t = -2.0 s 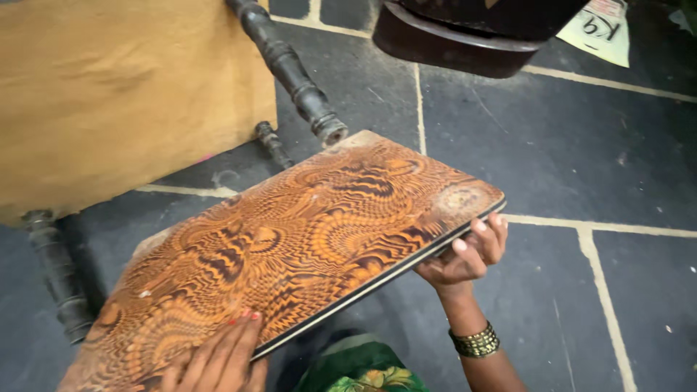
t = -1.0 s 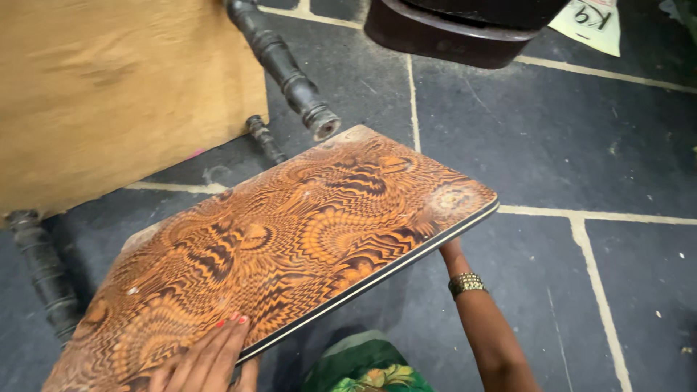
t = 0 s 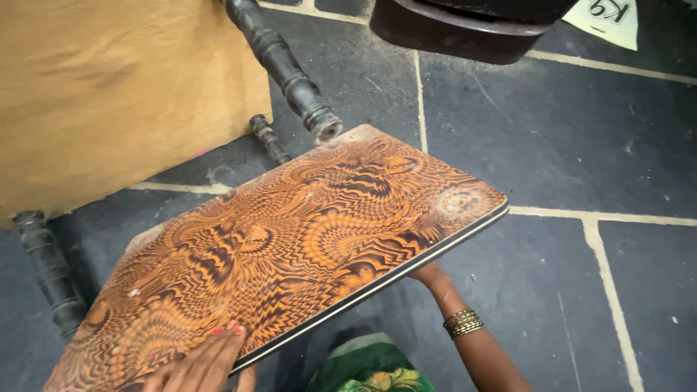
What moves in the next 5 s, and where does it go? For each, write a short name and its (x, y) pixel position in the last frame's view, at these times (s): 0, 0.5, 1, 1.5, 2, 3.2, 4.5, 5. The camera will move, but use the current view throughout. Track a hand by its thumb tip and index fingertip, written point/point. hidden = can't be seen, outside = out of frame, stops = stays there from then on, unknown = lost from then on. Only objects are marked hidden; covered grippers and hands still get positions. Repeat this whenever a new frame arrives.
orange patterned board: (285, 250) (285, 253) (284, 254) (280, 255) (297, 262) (299, 271) stops
left hand: (238, 362)/(232, 331) (242, 365)/(234, 335) (240, 364)/(232, 342) (236, 365)/(229, 341) (270, 380)/(263, 358) outside/(294, 358) (308, 361)/(323, 332) (235, 322)/(205, 314)
right hand: (393, 259)/(393, 243) (425, 209)/(432, 198) (419, 188)/(427, 179) (462, 138)/(452, 140) (416, 173)/(417, 171) (405, 187)/(413, 188) (400, 199)/(409, 196) (398, 199)/(407, 196)

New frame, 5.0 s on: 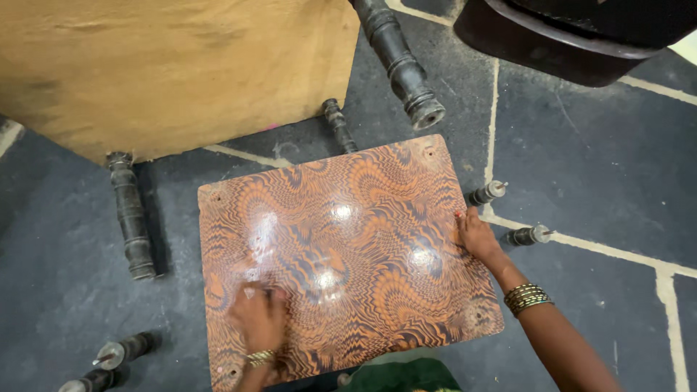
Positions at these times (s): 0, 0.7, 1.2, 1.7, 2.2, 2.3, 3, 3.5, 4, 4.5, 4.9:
orange patterned board: (343, 259) (339, 259) (333, 258) (333, 258) (327, 254) (327, 255) (335, 228) stops
short black table foot with screw: (486, 193) (486, 193) (486, 193) (486, 193) (486, 193) (486, 193) (492, 181) (484, 154) stops
left hand: (281, 295)/(256, 281) (229, 290)/(199, 288) (226, 287)/(210, 294) (233, 283)/(193, 287) (311, 282)/(257, 253) (323, 290)/(270, 254) (331, 295)/(286, 249) (339, 284)/(293, 244) (340, 285)/(292, 245) (340, 293)/(293, 244) (341, 294)/(291, 245)
right hand: (458, 216)/(467, 215) (455, 217)/(463, 213) (453, 217)/(460, 218) (448, 221)/(456, 222) (451, 222)/(463, 217) (462, 218)/(475, 208) (492, 182)/(503, 167) (488, 158)/(496, 142) (520, 191)/(538, 167) (541, 228)/(543, 219) (549, 225)/(549, 215)

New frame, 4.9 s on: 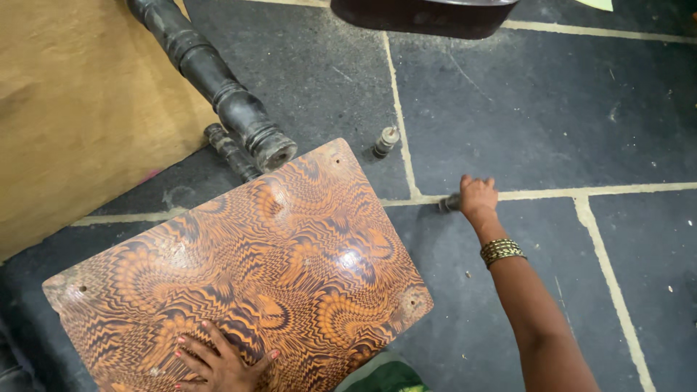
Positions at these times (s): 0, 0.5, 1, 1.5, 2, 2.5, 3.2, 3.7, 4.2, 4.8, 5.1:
orange patterned board: (251, 283) (251, 283) (251, 283) (251, 283) (251, 308) (259, 308) (353, 318) (421, 326) (437, 312) (424, 292) (425, 295)
short black table foot with screw: (452, 203) (407, 164) stops
left hand: (282, 350)/(202, 322) (282, 348)/(202, 323) (280, 351)/(205, 325) (278, 355)/(192, 335) (182, 360)/outside (139, 360)/(111, 385) (231, 339)/(203, 327) (314, 317)/(292, 298) (337, 292)/(308, 274) (340, 270)/(305, 249) (340, 269)/(301, 244)
right hand: (469, 193)/(467, 182) (414, 167)/(416, 148) (411, 168)/(417, 141) (390, 206)/(401, 194) (373, 215)/(377, 214) (380, 218)/(380, 221) (494, 265)/(489, 264) (555, 292)/(554, 300) (568, 302)/(564, 304) (543, 288)/(545, 299) (526, 307)/(541, 298)

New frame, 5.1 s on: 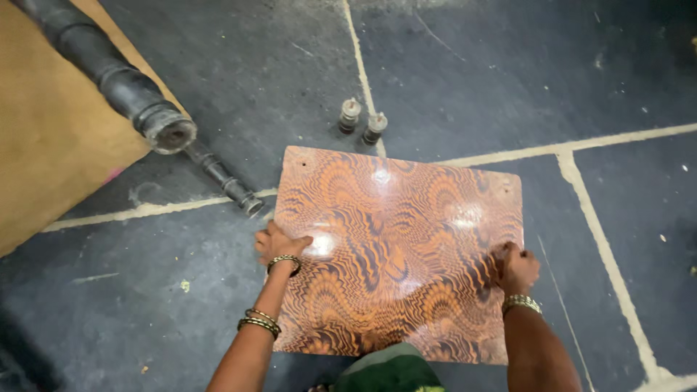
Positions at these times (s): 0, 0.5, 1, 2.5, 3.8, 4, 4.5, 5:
orange patterned board: (396, 255) (394, 253) (393, 251) (374, 235) stops
wooden shelf table with black legs: (54, 136) (54, 136) (54, 136) (54, 136) (54, 136) outside outside outside
left hand: (311, 241)/(271, 223) (314, 242)/(267, 224) (315, 243)/(267, 224) (240, 311)/(191, 303) (209, 367)/(187, 346) (211, 366)/(188, 346) (214, 355)/(193, 340) (213, 351)/(194, 338)
right hand: (499, 254)/(512, 243) (510, 238)/(516, 245) (512, 236)/(515, 241) (365, 189)/(362, 182) (224, 209)/(243, 198) (228, 207)/(247, 196) (231, 211)/(248, 201) (229, 222)/(247, 210)

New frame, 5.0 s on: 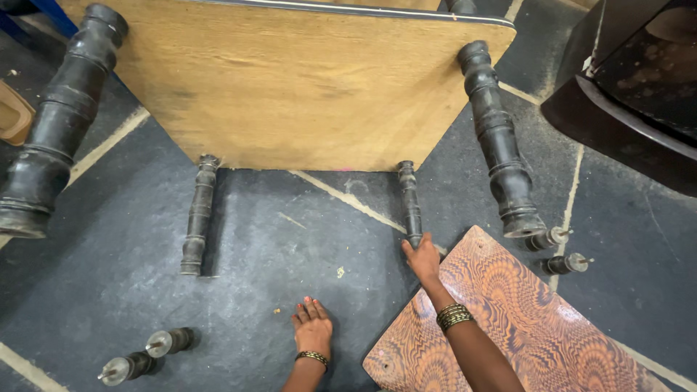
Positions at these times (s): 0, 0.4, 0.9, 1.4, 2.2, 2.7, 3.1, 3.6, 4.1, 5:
long black turned table leg: (495, 133) (495, 133) (495, 133) (498, 138) (500, 140) (497, 143) (498, 143) (520, 140) (527, 143) (519, 145)
left hand: (318, 322)/(313, 300) (319, 320)/(313, 299) (319, 318)/(311, 301) (377, 125)/(374, 59) (350, 70)/outside (350, 71)/outside (347, 75)/outside (348, 74)/outside (347, 77)/(406, 0) (343, 82)/(396, 6)
right hand: (403, 242)/(419, 243) (401, 246)/(418, 240) (490, 176)/(457, 159) (526, 161)/(473, 132) (500, 160)/(496, 154) (510, 170)/(474, 142) (516, 165)/(473, 141) (535, 229)/(514, 189) (494, 246)/(495, 230) (488, 226)/(501, 227)

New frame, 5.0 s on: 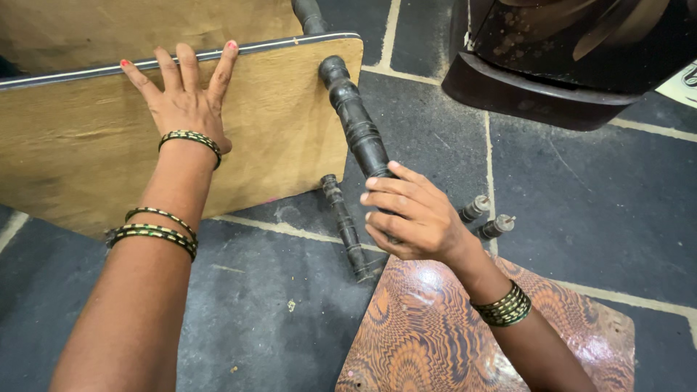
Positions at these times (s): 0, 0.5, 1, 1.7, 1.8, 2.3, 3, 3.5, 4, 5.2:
right hand: (366, 222)/(373, 220) (370, 217)/(403, 169) (364, 237)/(419, 174) (413, 241)/(425, 200) (416, 237)/(430, 203) (380, 241)/(372, 223) (367, 216)/(386, 235) (368, 212)/(386, 234) (365, 210)/(382, 235) (375, 210)/(387, 205)

